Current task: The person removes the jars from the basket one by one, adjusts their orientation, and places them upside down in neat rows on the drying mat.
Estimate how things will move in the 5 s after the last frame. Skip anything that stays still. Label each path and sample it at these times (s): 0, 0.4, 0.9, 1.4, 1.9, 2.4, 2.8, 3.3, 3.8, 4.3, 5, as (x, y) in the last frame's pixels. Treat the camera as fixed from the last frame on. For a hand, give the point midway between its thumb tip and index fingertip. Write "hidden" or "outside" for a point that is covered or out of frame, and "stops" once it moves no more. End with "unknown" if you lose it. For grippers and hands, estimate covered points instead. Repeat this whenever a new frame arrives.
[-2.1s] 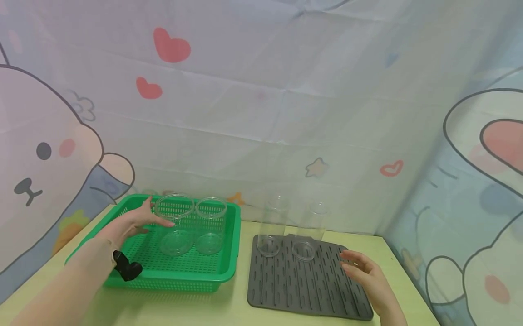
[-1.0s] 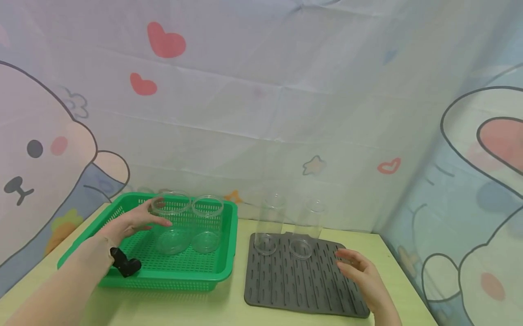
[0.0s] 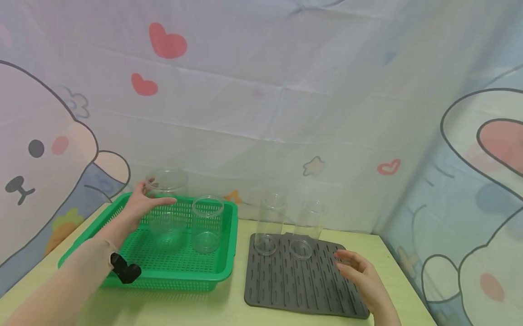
wide clear plastic jar: (168, 205) (176, 190) (205, 181) (221, 202) (245, 222) (261, 234) (271, 245) (274, 246) (282, 247) (290, 241) (290, 237)
left hand: (169, 186) (175, 175) (206, 181) (236, 201) (261, 220) (277, 235) (285, 246) (285, 248) (294, 252) (249, 217) (250, 229)
right hand: (332, 250) (331, 246) (325, 238) (315, 236) (301, 237) (297, 237) (298, 237) (297, 239) (304, 237) (314, 236) (314, 233)

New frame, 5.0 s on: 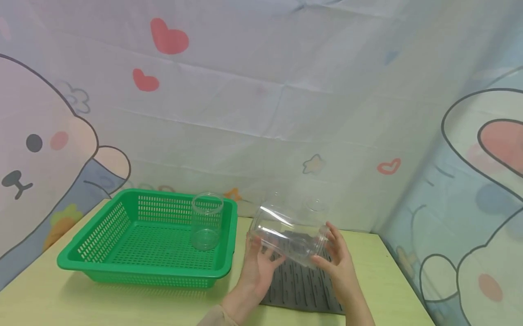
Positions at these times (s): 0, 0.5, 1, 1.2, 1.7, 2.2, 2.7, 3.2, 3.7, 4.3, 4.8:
wide clear plastic jar: (289, 235) (282, 237) (277, 239) (277, 239) (277, 239) (284, 229) (315, 223) (335, 221) (345, 228) (346, 240) (344, 243)
left hand: (250, 227) (258, 228) (259, 229) (260, 229) (262, 228) (269, 220) (293, 213) (323, 214) (337, 222) (340, 227) (337, 228)
right hand: (313, 232) (307, 233) (303, 234) (303, 234) (304, 234) (321, 234) (354, 241) (355, 259) (357, 264) (362, 265) (362, 265)

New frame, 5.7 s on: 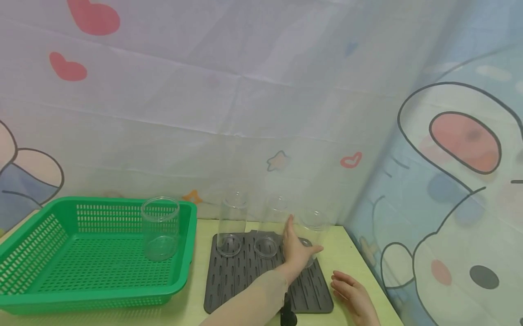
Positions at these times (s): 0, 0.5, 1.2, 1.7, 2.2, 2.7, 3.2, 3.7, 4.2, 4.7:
left hand: (302, 225) (300, 225) (301, 241) (296, 244) (266, 233) (203, 205) (141, 198) (129, 197) (150, 206) (155, 212)

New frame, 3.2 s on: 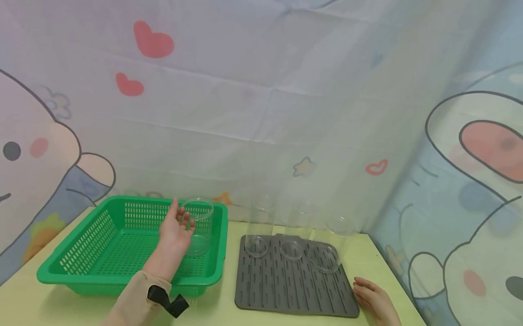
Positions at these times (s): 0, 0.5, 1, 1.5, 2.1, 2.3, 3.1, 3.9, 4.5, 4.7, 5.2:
narrow clear plastic jar: (197, 227) (197, 227) (197, 227) (197, 227) (196, 226) (196, 226) (184, 226) (175, 211) (189, 210) (189, 216) (210, 231)
left hand: (181, 198) (170, 197) (186, 205) (190, 212) (198, 212) (198, 212) (185, 208) (178, 198) (194, 205) (205, 212) (230, 227)
right hand: (346, 274) (344, 274) (344, 274) (344, 275) (345, 274) (345, 274) (345, 272) (343, 251) (317, 240) (303, 239) (275, 244)

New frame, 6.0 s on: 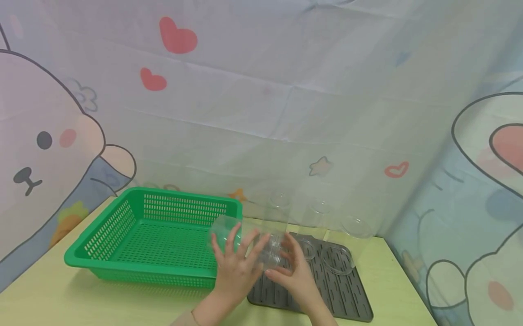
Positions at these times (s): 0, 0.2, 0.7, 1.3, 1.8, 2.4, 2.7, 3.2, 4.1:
narrow clear plastic jar: (248, 244) (248, 245) (249, 247) (260, 243) (263, 235) (254, 234) (252, 236) (251, 236) (241, 222)
left hand: (261, 243) (261, 244) (262, 246) (257, 236) (226, 215) (237, 221) (241, 226) (240, 226) (230, 211)
right hand: (273, 243) (273, 244) (273, 246) (283, 242) (288, 239) (280, 242) (277, 242) (277, 242) (290, 241)

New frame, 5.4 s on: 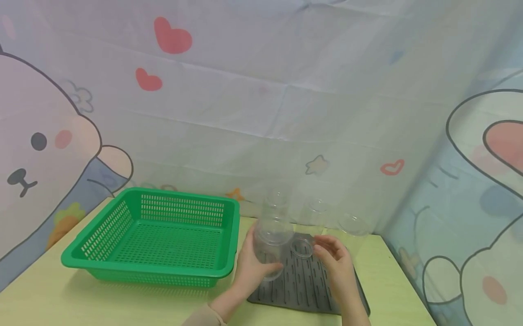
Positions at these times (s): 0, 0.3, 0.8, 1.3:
narrow clear plastic jar: (271, 248) (272, 257) stops
left hand: (268, 236) (268, 242) (268, 246) (267, 247)

